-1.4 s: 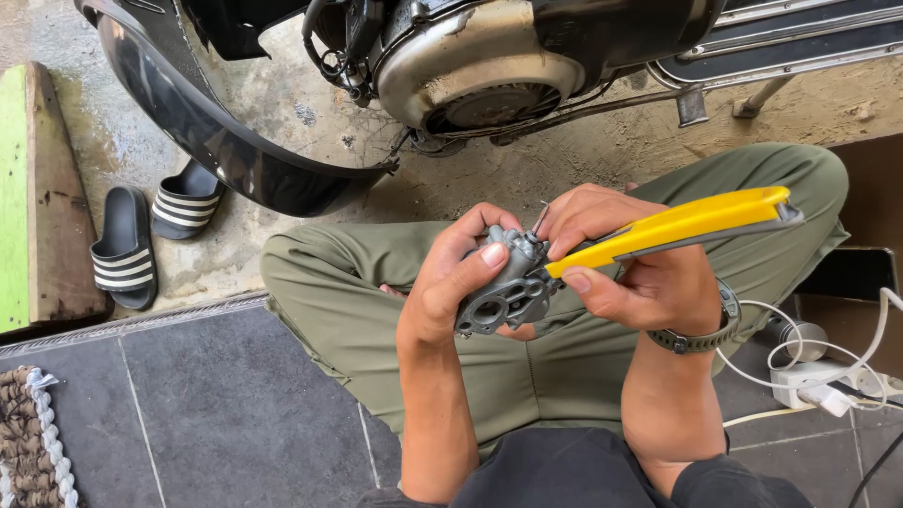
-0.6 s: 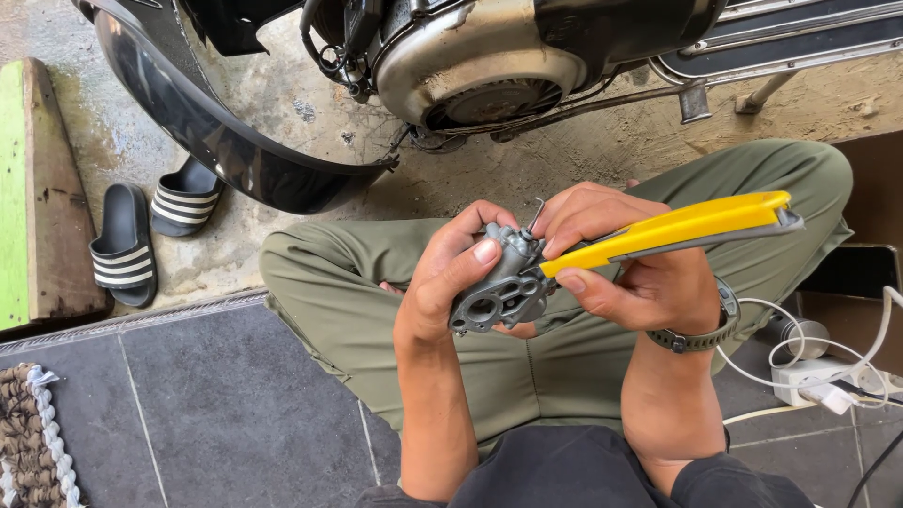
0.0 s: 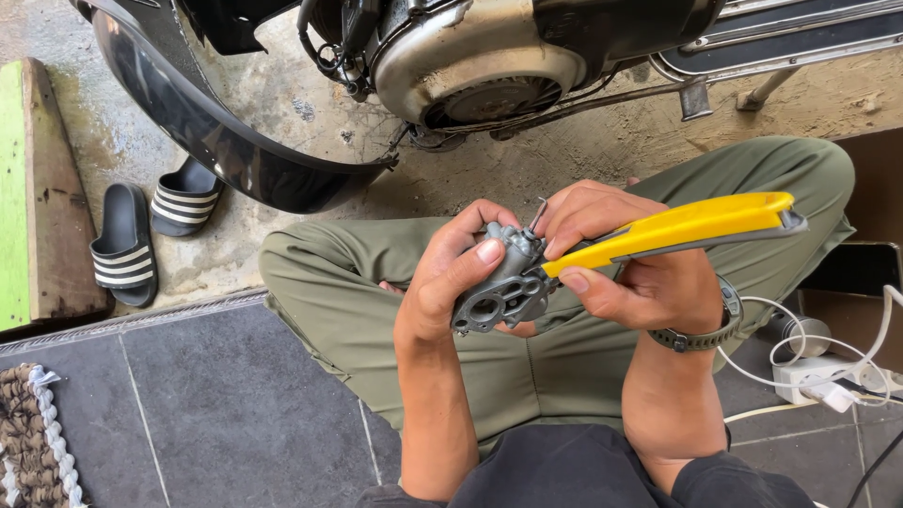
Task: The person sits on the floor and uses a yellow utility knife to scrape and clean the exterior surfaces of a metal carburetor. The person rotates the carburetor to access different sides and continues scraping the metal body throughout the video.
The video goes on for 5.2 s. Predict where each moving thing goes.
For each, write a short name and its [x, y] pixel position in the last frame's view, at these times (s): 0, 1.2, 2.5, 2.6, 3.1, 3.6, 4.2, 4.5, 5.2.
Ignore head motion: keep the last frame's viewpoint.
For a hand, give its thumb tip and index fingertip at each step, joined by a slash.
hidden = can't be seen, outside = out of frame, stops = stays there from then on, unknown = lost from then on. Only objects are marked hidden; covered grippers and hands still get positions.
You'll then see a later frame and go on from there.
grey metal carburetor: [508, 282] [515, 282] [509, 281] [509, 281] [516, 285] [516, 279] [504, 254] stops
yellow utility knife: [672, 231] [682, 235] [680, 234] [682, 230] [744, 245] [730, 252] [697, 317] [682, 332] [690, 321]
left hand: [500, 244]/[517, 240] [509, 243]/[520, 241] [501, 242]/[519, 238] [502, 244]/[519, 240] [497, 275]/[527, 247] [502, 276]/[522, 245] [495, 275]/[488, 227] [500, 272]/[492, 229] [498, 263]/[494, 225]
right hand: [565, 273]/[551, 252] [574, 272]/[558, 253] [570, 272]/[556, 252] [570, 270]/[558, 251] [620, 291]/[597, 273] [621, 284]/[602, 262] [578, 292]/[563, 259] [571, 302]/[560, 267] [577, 306]/[563, 259]

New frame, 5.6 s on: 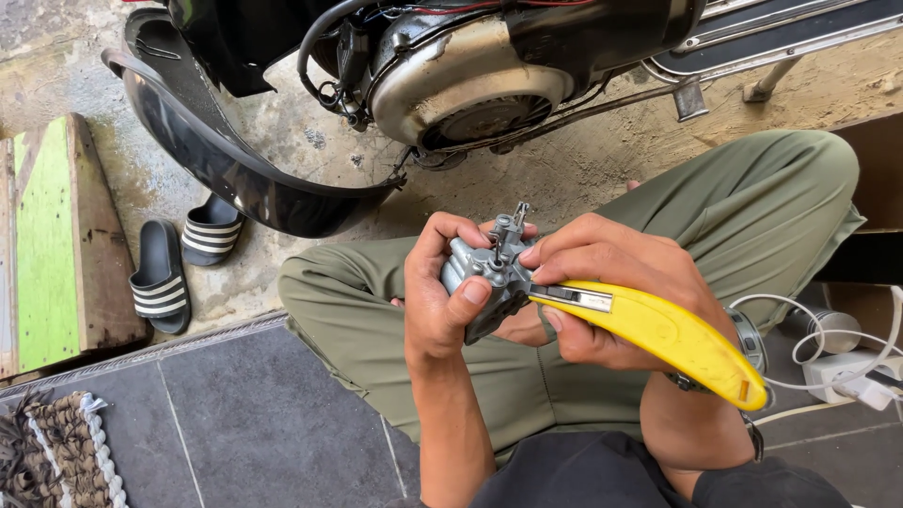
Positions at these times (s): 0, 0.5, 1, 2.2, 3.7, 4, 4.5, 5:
yellow utility knife: [655, 326] [680, 309] [658, 316] [654, 372] [655, 354] [653, 348] [651, 340] [647, 330]
left hand: [486, 283]/[480, 248] [483, 283]/[483, 245] [484, 282]/[482, 246] [489, 332]/[452, 267] [494, 294]/[471, 248] [493, 287]/[477, 249] [491, 287]/[481, 251] [492, 280]/[485, 250]
right hand: [550, 311]/[537, 277] [558, 298]/[554, 272] [543, 306]/[541, 278] [550, 339]/[539, 296] [558, 309]/[546, 276] [545, 327]/[544, 277] [557, 325]/[542, 279] [530, 330]/[541, 279]

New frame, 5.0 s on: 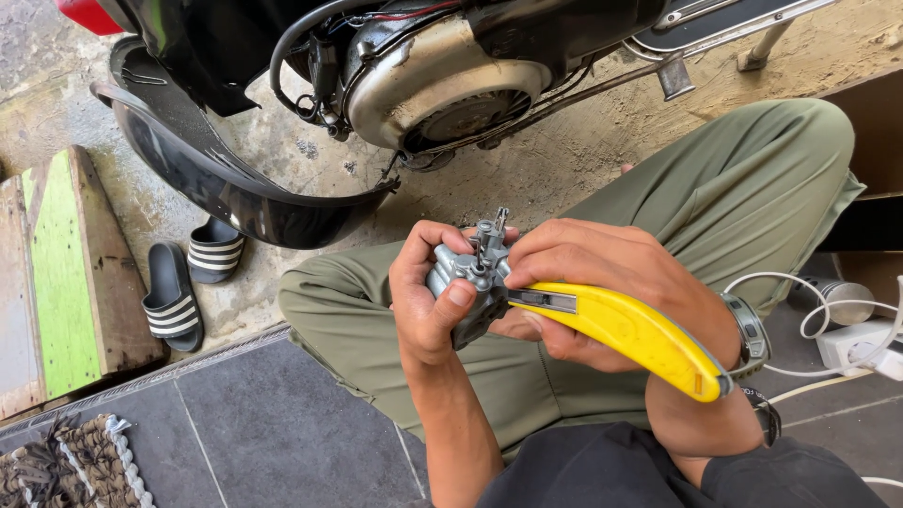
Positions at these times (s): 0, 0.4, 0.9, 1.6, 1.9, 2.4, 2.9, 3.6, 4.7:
grey metal carburetor: [473, 281] [469, 283] [473, 301] [458, 259] [462, 256] [472, 258] [470, 259] [474, 262] [483, 266]
yellow utility knife: [624, 326] [664, 286] [685, 325] [576, 310] [563, 304] [579, 312] [583, 321] [581, 322] [596, 311]
left hand: [468, 285]/[465, 253] [443, 290]/[453, 257] [440, 311]/[460, 270] [409, 225]/[485, 200] [417, 225]/[481, 200] [429, 225]/[478, 225] [431, 223]/[471, 249] [435, 225]/[470, 250] [442, 235]/[481, 236]
right hand: [508, 334]/[515, 281] [550, 308]/[524, 277] [574, 341]/[547, 305] [500, 294]/[495, 261] [491, 290]/[477, 259] [501, 301]/[485, 273] [501, 314]/[480, 289] [503, 332]/[478, 305] [518, 292]/[507, 264]

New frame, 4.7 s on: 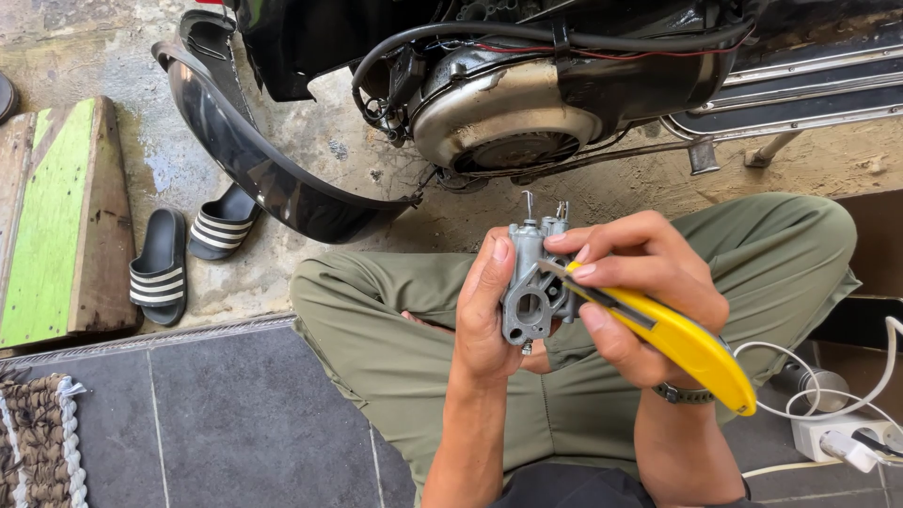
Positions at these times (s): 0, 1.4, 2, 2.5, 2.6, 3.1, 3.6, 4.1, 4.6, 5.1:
yellow utility knife: [666, 330] [707, 316] [685, 355] [677, 360] [684, 367] [683, 373] [680, 378] [694, 386] [689, 397] [685, 402]
left hand: [503, 244]/[536, 253] [498, 255]/[534, 248] [499, 247]/[529, 237] [496, 246]/[529, 241] [497, 247]/[529, 239] [496, 250]/[526, 244] [498, 251]/[528, 241] [515, 258]/[514, 239] [526, 264]/[514, 239] [542, 274]/[520, 240]
right hand: [590, 302]/[582, 275] [612, 285]/[615, 255] [580, 320]/[592, 304] [577, 321]/[583, 306] [577, 328]/[576, 314] [573, 336]/[573, 323] [570, 339]/[570, 326] [574, 346]/[576, 329] [569, 348]/[567, 337] [569, 354]/[567, 338]

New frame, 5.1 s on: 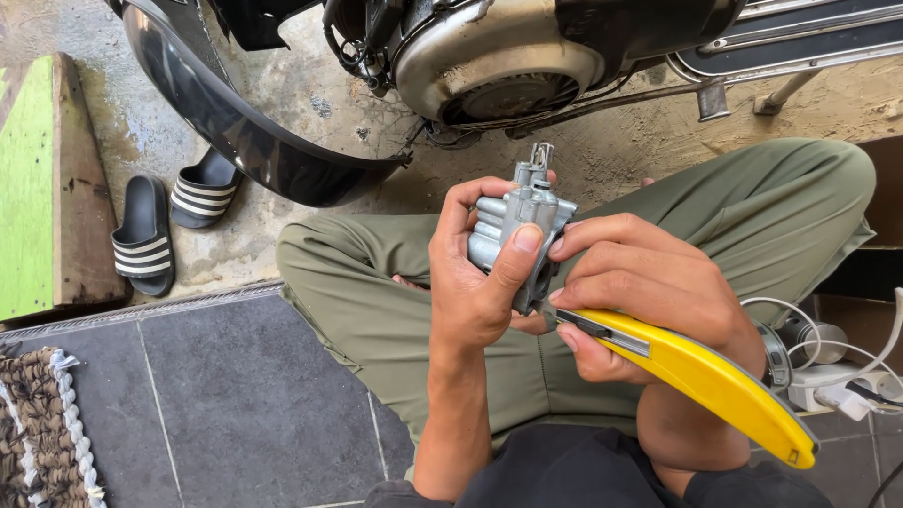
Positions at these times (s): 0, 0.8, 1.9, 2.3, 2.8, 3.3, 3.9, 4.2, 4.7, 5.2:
yellow utility knife: [691, 370] [689, 362] [690, 361] [685, 358] [694, 353] [684, 353] [677, 370] [684, 377] [664, 404] [660, 408]
left hand: [536, 233]/[512, 197] [534, 235]/[511, 196] [537, 238]/[513, 198] [529, 229]/[510, 193] [532, 234]/[514, 195] [537, 241]/[514, 197] [524, 239]/[514, 197] [510, 244]/[507, 203] [531, 250]/[525, 208] [534, 251]/[522, 206]
right hand: [565, 320]/[563, 303] [564, 322]/[561, 303] [558, 328]/[558, 307] [549, 335]/[556, 306] [557, 326]/[569, 305] [554, 341]/[570, 313] [539, 351]/[564, 314] [544, 344]/[562, 322] [540, 348]/[570, 333] [540, 341]/[564, 328]

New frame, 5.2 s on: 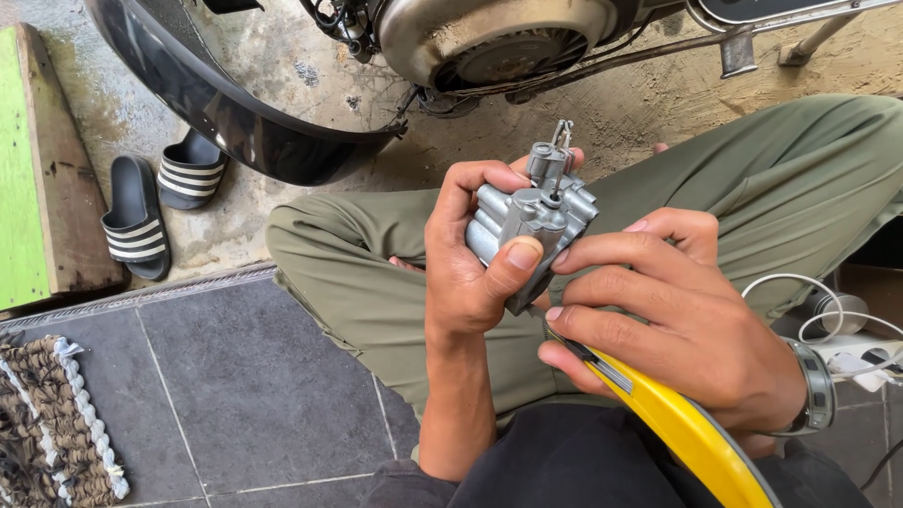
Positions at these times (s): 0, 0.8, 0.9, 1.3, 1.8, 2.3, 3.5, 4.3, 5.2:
grey metal carburetor: [535, 226] [532, 229] [531, 229] [536, 232] [536, 228] [533, 229] [539, 217] [551, 224] [518, 188]
yellow utility knife: [674, 419] [685, 417] [683, 416] [673, 412] [679, 416] [652, 424] [685, 389] [680, 383] [754, 338]
left hand: [533, 246]/[519, 191] [516, 259]/[514, 196] [515, 258]/[515, 197] [522, 263]/[519, 199] [508, 258]/[517, 197] [509, 266]/[516, 201] [516, 260]/[514, 195] [521, 265]/[528, 199] [495, 205]/[482, 167]
right hand: [541, 342]/[567, 328] [537, 346]/[557, 330] [537, 343]/[560, 327] [530, 349]/[562, 331] [536, 357]/[559, 330] [519, 354]/[546, 331] [558, 358]/[575, 312] [549, 357]/[571, 308] [656, 300]/[674, 259]

